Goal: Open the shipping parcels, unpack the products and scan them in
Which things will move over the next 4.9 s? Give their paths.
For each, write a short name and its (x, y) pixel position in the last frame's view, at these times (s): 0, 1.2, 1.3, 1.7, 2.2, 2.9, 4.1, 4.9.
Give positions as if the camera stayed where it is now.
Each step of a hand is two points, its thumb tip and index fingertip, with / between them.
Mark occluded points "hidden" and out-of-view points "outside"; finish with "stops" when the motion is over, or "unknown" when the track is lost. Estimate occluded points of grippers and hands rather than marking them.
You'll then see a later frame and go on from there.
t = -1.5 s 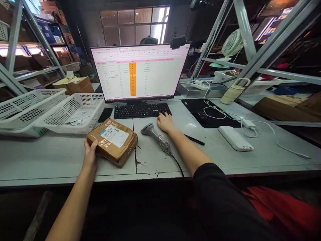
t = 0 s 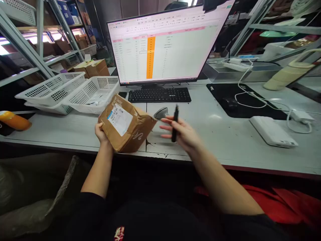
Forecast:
taped brown cardboard parcel: (125, 125) (132, 123) (132, 123) (131, 123) (132, 124) (132, 130) (137, 126) (139, 126)
slim black utility knife: (175, 123) (152, 141) (152, 142) (154, 138) (156, 134) (158, 132) (174, 129) (164, 144)
left hand: (104, 123)/(105, 118) (139, 138)/(139, 125) (139, 138)/(139, 126) (135, 139)/(135, 124) (135, 140)/(134, 124) (102, 129)/(107, 129) (133, 138)/(139, 129) (136, 138)/(141, 129)
right hand: (172, 120)/(167, 116) (158, 143)/(147, 140) (157, 143)/(146, 140) (163, 141)/(153, 134) (164, 137)/(154, 131) (157, 125)/(152, 131) (173, 135)/(166, 131) (168, 146)/(156, 141)

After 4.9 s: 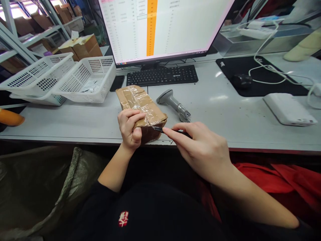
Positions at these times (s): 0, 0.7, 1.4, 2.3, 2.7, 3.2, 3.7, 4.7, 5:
taped brown cardboard parcel: (142, 112) (142, 113) (149, 113) (152, 112) (150, 111) (154, 113) (151, 116) (154, 115) (154, 115)
slim black utility knife: (173, 132) (190, 118) (162, 106) (194, 88) (210, 98) (192, 88) (201, 102) (227, 105) (227, 105)
left hand: (139, 127)/(145, 116) (123, 121)/(131, 119) (144, 134)/(142, 125) (141, 130)/(141, 126) (141, 130)/(141, 126) (140, 130)/(141, 126) (138, 109)/(140, 99) (144, 103)/(152, 100) (141, 100)/(147, 98)
right hand: (178, 133)/(163, 129) (191, 123)/(184, 112) (170, 111)/(158, 106) (203, 89)/(194, 92) (162, 113)/(153, 112) (203, 86)/(191, 92) (197, 95)/(192, 93) (165, 120)/(155, 119) (163, 119)/(154, 117)

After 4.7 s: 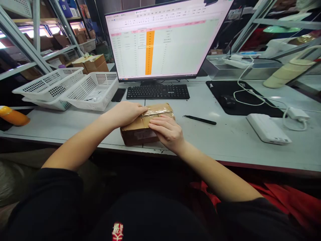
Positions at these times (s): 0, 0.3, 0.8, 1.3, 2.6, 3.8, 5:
taped brown cardboard parcel: (146, 125) (146, 124) (144, 123) (143, 126) (140, 124) (142, 125) (46, 119)
slim black utility knife: (200, 120) (200, 120) (196, 116) (143, 114) (207, 123) stops
light blue product box: hidden hidden hidden hidden (141, 116) (141, 116) (136, 105)
left hand: (138, 113)/(146, 112) (136, 110)/(142, 109) (134, 110)/(140, 109) (135, 111)/(141, 109) (132, 106)/(135, 103) (135, 136)/(125, 122) (58, 137)/(40, 133)
right hand: (155, 129)/(146, 127) (153, 128)/(145, 126) (195, 118)/(192, 114) (158, 115)/(149, 113) (159, 125)/(153, 127) (162, 114)/(153, 106) (153, 99)/(149, 101)

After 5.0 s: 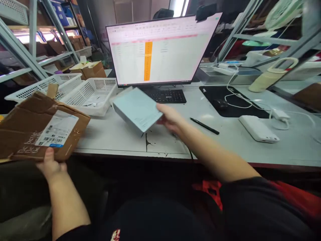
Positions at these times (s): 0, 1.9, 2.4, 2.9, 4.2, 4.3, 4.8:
light blue product box: (138, 110) hidden hidden (129, 129) (135, 132) (138, 134) (139, 149)

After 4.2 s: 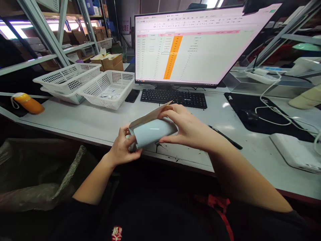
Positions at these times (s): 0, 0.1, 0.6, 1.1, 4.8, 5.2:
light blue product box: (152, 131) (156, 133) (155, 149) (150, 157) hidden hidden
left hand: (139, 147)/(141, 130) (138, 149)/(137, 127) (135, 158)/(140, 140) (126, 159)/(135, 151) unknown
right hand: (158, 139)/(157, 120) (161, 142)/(166, 128) (169, 160)/(180, 158) (168, 178)/(170, 175) unknown

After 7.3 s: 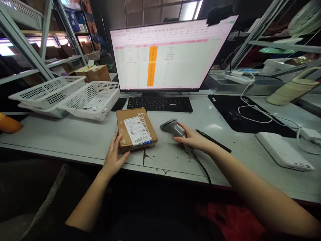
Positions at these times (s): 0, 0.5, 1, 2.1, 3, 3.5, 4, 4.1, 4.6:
slim black utility knife: (214, 141) (214, 141) (214, 141) (214, 141) (214, 141) (214, 141) (214, 141) (214, 141) (206, 139)
gray handheld barcode scanner: (177, 133) (168, 133) (185, 140) (177, 136) stops
left hand: (127, 152)/(120, 135) (129, 154)/(124, 139) (129, 154)/(124, 139) (127, 152)/(124, 140) (128, 151)/(125, 141) (125, 150)/(124, 140) (108, 136)/(110, 133) (110, 141)/(111, 133) (117, 140)/(113, 123)
right hand: (174, 136)/(176, 122) (174, 140)/(163, 127) (189, 149)/(182, 130) (174, 110)/(173, 108) (175, 115)/(174, 113) (177, 112)/(174, 108) (143, 140)/(135, 122) (137, 143)/(124, 134) (202, 140)/(202, 133)

